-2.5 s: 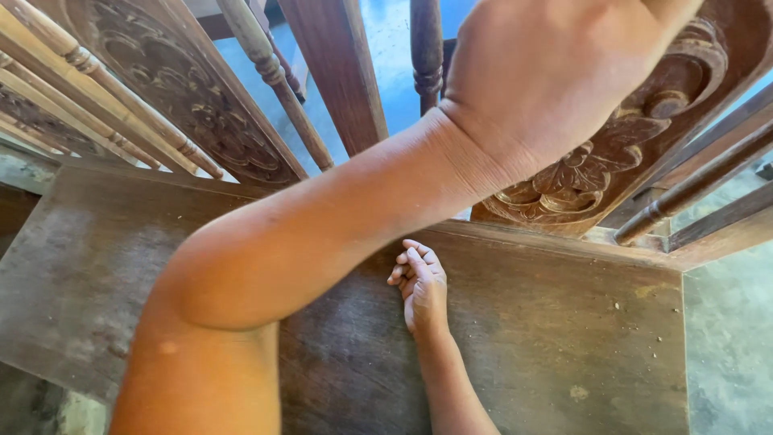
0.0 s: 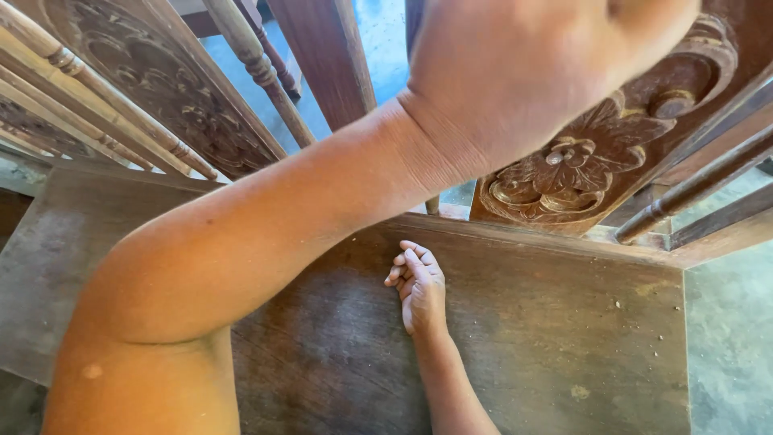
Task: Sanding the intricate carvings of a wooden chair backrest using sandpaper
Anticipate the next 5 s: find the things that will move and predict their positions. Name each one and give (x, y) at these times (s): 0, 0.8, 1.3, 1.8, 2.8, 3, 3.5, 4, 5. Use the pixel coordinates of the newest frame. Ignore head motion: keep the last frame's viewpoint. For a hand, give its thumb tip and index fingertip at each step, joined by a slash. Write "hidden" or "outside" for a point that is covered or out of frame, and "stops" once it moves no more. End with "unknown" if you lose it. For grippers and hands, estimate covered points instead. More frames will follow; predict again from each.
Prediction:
left hand: outside/(599, 33) (503, 121)/(508, 122) (501, 107)/(506, 110) (505, 130)/(500, 120) (552, 80)/(566, 65) (529, 85)/(552, 64) (507, 108)/(491, 101) (512, 118)/(495, 110) (545, 134)/(528, 136)
right hand: (413, 251)/(405, 241) (415, 251)/(407, 242) (414, 252)/(407, 247) (414, 253)/(407, 247) (415, 255)/(409, 253) (416, 255)/(408, 252) (416, 253)/(407, 250) (417, 257)/(409, 252) (425, 258)/(419, 251)

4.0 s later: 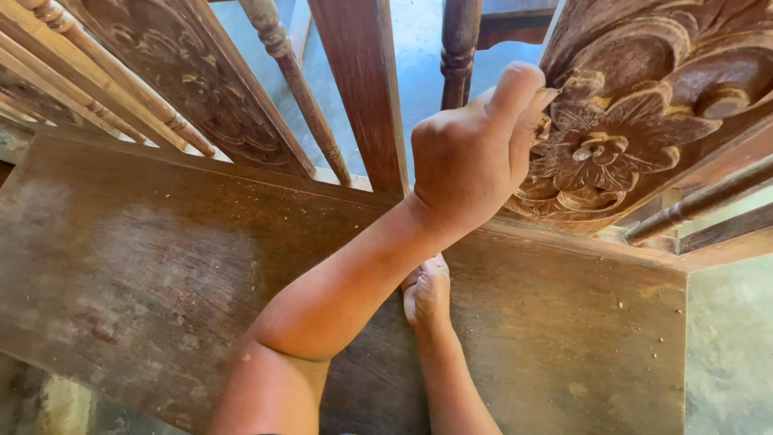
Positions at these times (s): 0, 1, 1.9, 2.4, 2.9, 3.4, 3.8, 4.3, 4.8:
folded brown sandpaper: (542, 118) hidden (526, 235) (548, 255) (572, 287) (582, 298) (670, 218) (623, 130) (632, 132)
left hand: (549, 105)/(530, 96) (579, 125)/(559, 126) (513, 235)/(524, 219) (543, 256)/(550, 237) (560, 266)/(568, 255) (562, 278)/(561, 272) (562, 269)/(590, 245) (565, 271)/(595, 251) (565, 273)/(599, 262)
right hand: (416, 245)/(408, 240) (424, 247)/(417, 240) (560, 279)/(549, 245) (549, 269)/(547, 263) (584, 290)/(579, 282) (574, 291)/(576, 287) (680, 182)/(672, 184) (657, 82)/(648, 97) (619, 127)/(633, 104)

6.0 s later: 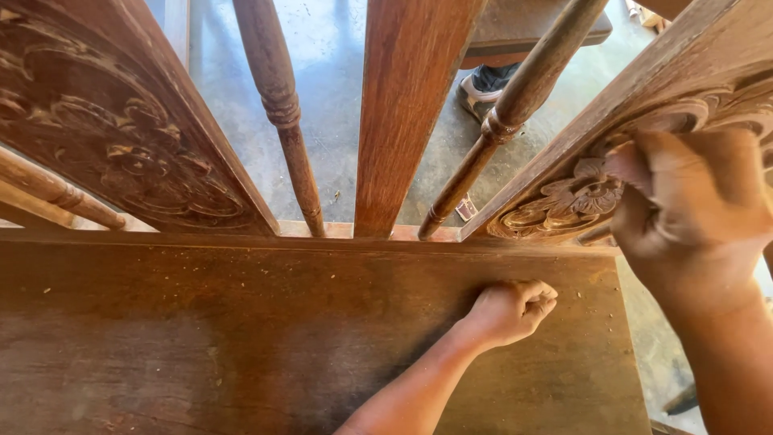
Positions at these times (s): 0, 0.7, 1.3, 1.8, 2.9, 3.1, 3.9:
folded brown sandpaper: (629, 167) (670, 171) (637, 184) (654, 185) (740, 190) (638, 172) (673, 172)
left hand: (550, 303)/(548, 296) (548, 312)/(546, 305) stops
right hand: (639, 135)/(645, 138) (673, 150)/(663, 165) (640, 174)/(629, 171) (652, 171)/(643, 162) (709, 148)/(726, 146) (642, 142)/(651, 162) (664, 154)/(661, 152)

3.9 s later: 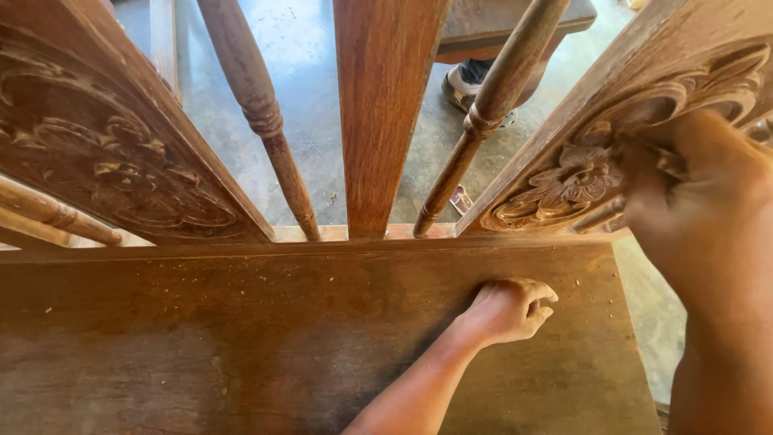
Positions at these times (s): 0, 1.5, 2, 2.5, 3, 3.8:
folded brown sandpaper: (658, 160) (679, 166) (668, 164) (668, 203) (667, 240) (530, 275)
left hand: (543, 309)/(549, 301) (542, 312)/(547, 302) (543, 311)/(548, 303) (543, 310)/(548, 302) (541, 309)/(547, 302) (515, 265)/(516, 257)
right hand: (649, 142)/(645, 140) (665, 157)/(670, 149) (675, 149)/(683, 144) (688, 152)/(668, 161) (673, 218)/(669, 214) (546, 271)/(542, 272)

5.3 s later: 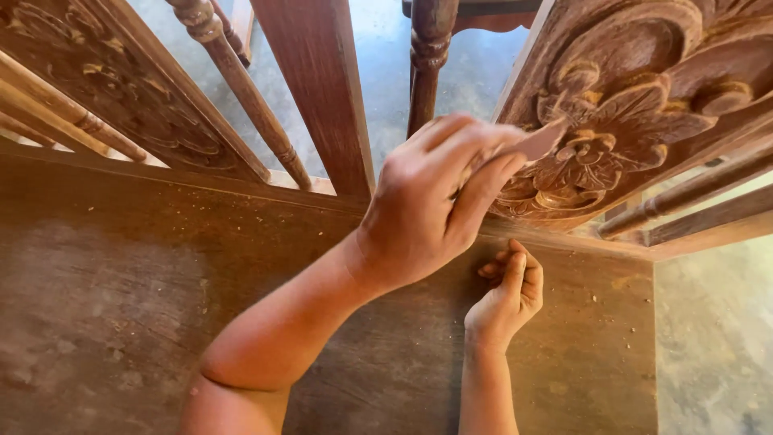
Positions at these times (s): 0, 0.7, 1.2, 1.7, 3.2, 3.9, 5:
left hand: (518, 158)/(528, 144) (668, 40)/(687, 32) (675, 65)/(700, 59) (657, 72)/(724, 40) (608, 59)/(697, 13) (671, 64)/(758, 33) (560, 116)/(612, 84)
right hand: (520, 256)/(511, 244) (494, 250)/(486, 245) (491, 244)/(482, 250) (492, 244)/(484, 241) (497, 244)/(488, 244) (493, 242)/(485, 250) (493, 242)/(485, 240)

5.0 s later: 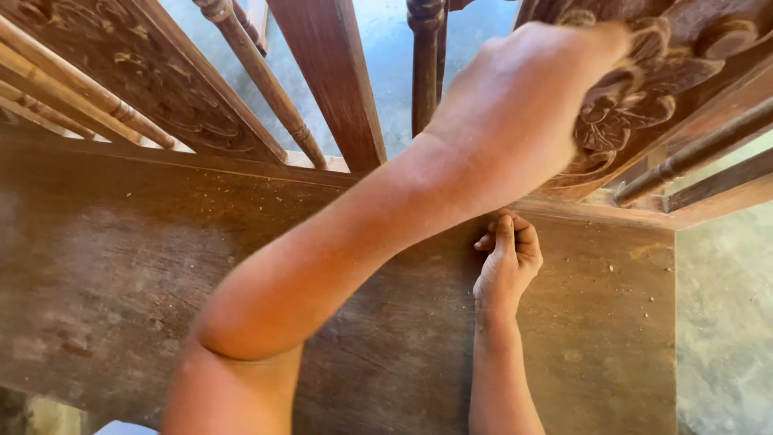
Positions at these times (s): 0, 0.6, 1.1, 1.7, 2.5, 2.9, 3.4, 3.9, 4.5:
folded brown sandpaper: hidden hidden hidden (516, 248) (535, 242) (589, 242) (575, 237) (632, 120) (628, 112)
left hand: (563, 80)/(609, 41) (544, 88)/(573, 68) (587, 147)/(581, 146) (579, 97)/(600, 47) (510, 186)/(523, 183) (491, 297)/(499, 288) (483, 288)/(490, 280) (485, 288)/(493, 282) (495, 299)/(503, 296)
right hand: (508, 218)/(501, 217) (507, 225)/(502, 225) (514, 223)/(503, 224) (535, 235)/(531, 212) (556, 237)/(549, 213) (614, 247)/(612, 241) (610, 233)/(611, 252) (650, 103)/(627, 126) (656, 105)/(645, 156)

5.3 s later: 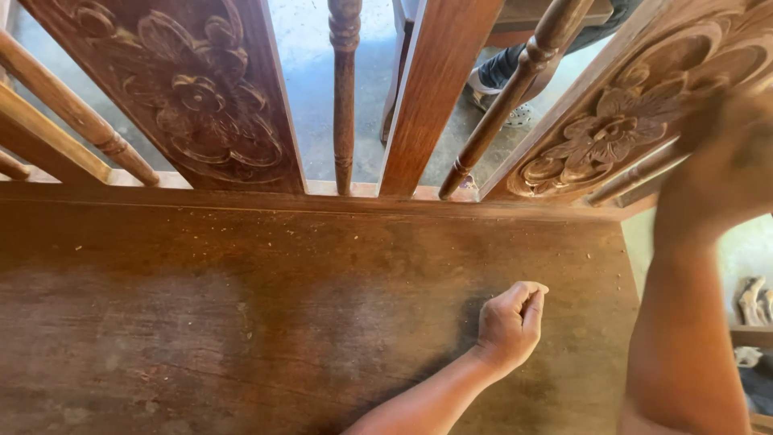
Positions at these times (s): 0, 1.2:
right hand: (728, 103)/(676, 118) (597, 175)/(591, 183)

